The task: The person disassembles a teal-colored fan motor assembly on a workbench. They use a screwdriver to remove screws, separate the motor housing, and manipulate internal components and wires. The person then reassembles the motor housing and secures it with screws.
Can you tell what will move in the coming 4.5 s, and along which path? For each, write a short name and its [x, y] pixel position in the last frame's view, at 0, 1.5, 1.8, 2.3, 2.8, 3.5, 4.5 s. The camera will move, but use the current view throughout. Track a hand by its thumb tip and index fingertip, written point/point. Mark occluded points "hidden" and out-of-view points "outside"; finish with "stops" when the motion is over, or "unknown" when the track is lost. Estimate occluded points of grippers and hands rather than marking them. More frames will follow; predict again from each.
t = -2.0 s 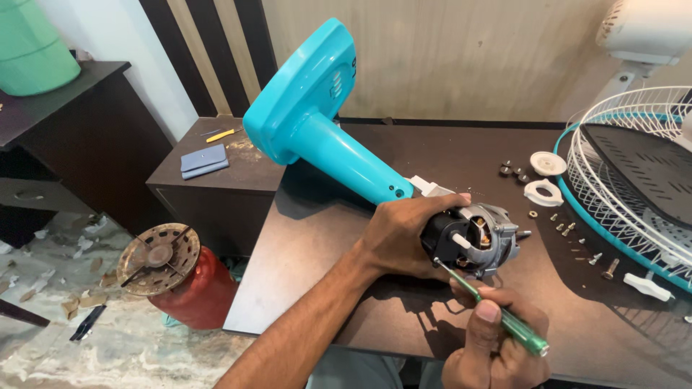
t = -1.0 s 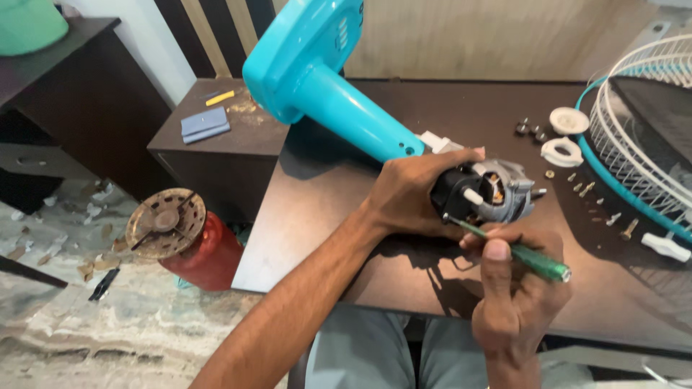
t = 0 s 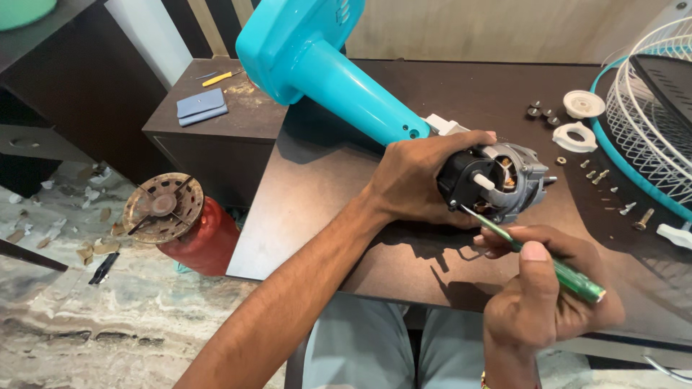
green screwdriver: [547, 261] [529, 260] [531, 261] [530, 261] [525, 251] stops
right hand: [531, 247]/[523, 234] [518, 224]/[511, 225] [518, 225]/[509, 230] [515, 224]/[510, 229] [499, 221]/[499, 228] [484, 218]/[512, 230] [486, 219]/[509, 238]

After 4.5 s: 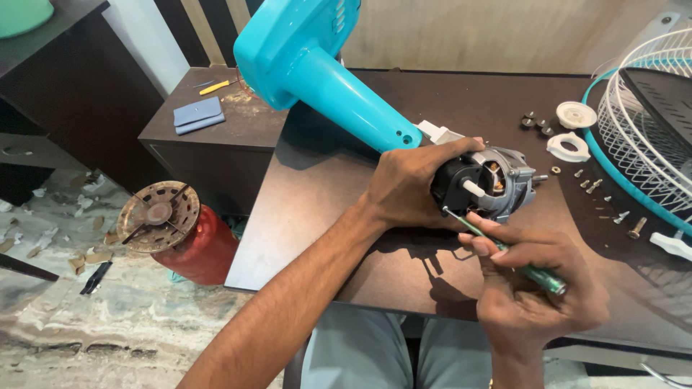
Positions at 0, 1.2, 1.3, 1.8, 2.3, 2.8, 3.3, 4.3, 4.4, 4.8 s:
green screwdriver: [516, 258] [517, 251] [505, 245] [509, 244] [504, 246] [515, 251] [490, 245] [499, 252] [496, 247] [504, 257]
right hand: [481, 227]/[503, 245] [493, 231]/[499, 220] [510, 225]/[502, 232] [501, 233]/[489, 257] [512, 231]/[496, 259] [499, 240]/[491, 264] [490, 244]/[481, 267] [504, 232]/[512, 223] [499, 234]/[511, 221] [477, 243]/[509, 224]

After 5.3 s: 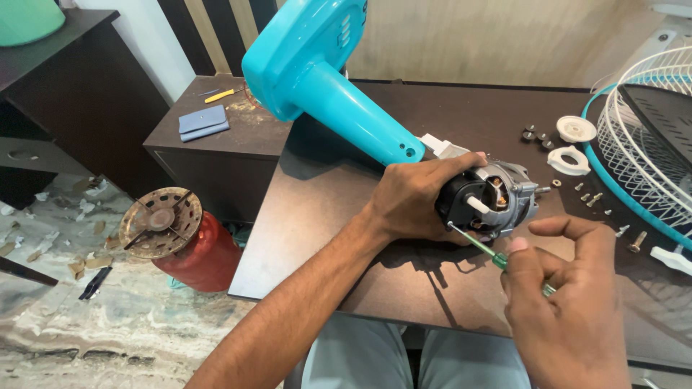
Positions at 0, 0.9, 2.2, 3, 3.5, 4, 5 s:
green screwdriver: [502, 261] [510, 266] [504, 263] [511, 266] [518, 271] [513, 262] [520, 266]
right hand: [512, 249]/[548, 236] [530, 255]/[523, 297] [514, 254]/[513, 295] [489, 260]/[501, 264] [495, 261]/[505, 271] [550, 232]/[523, 285] [505, 251]/[514, 275]

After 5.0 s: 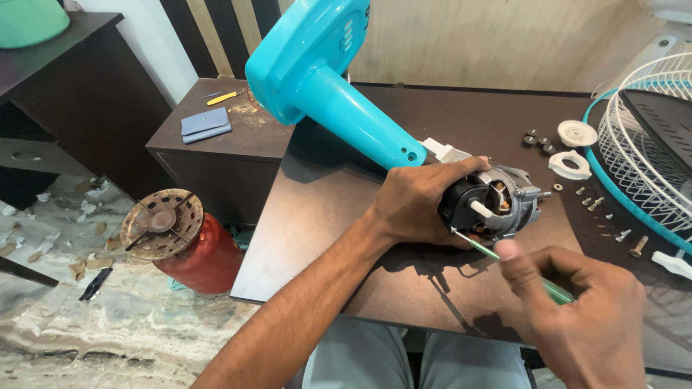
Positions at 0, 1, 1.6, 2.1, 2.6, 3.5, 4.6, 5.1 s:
green screwdriver: [522, 271] [517, 267] [501, 271] [535, 259] [532, 254] stops
right hand: [507, 256]/[516, 279] [492, 264]/[510, 261] [495, 272]/[489, 277] [525, 273]/[531, 249] [535, 287]/[535, 268] [423, 385]/[422, 381] [650, 283]/[638, 258] outside

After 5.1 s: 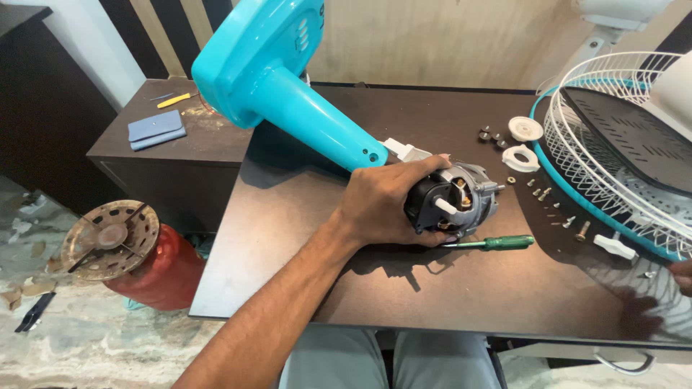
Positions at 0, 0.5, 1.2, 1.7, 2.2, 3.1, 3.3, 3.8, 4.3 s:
green screwdriver: [492, 244] [492, 244] [492, 244] [494, 242] [583, 238] [473, 240] [479, 241] [511, 249] [541, 258]
black plastic gearbox cover: [435, 206] [435, 206] [435, 206] [435, 206] [435, 206] [431, 209] [433, 211] [453, 220] [480, 227]
right hand: [656, 285]/[653, 271] [675, 283]/[662, 278] [639, 278]/[638, 262] [494, 254]/[502, 226] [531, 255]/[538, 220] [431, 243]/[447, 189] [432, 241]/[446, 190] [455, 243]/[470, 198] [477, 256]/[499, 200]

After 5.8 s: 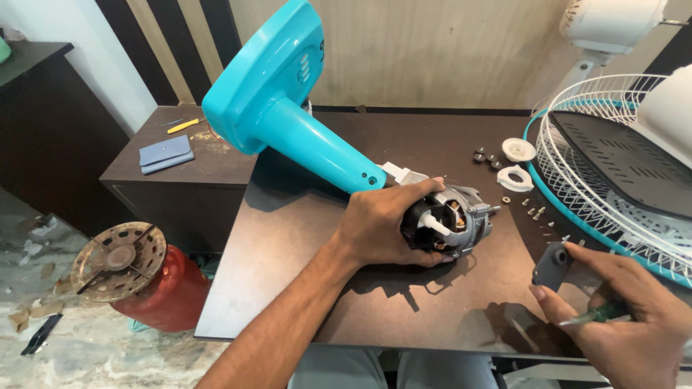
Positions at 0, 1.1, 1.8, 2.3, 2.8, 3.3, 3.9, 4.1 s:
green screwdriver: [605, 312] hidden [650, 332] [643, 335] [571, 274] [525, 276] [502, 240] [494, 235]
black plastic gearbox cover: [551, 267] [666, 296] [628, 294] stops
right hand: [543, 295]/[572, 251] [650, 307]/[670, 305] [592, 315]/[641, 300] [596, 316]/[620, 294] [572, 299]/[583, 256] [490, 270]/[519, 241] [438, 239]/[449, 240] [432, 242]/[449, 240]

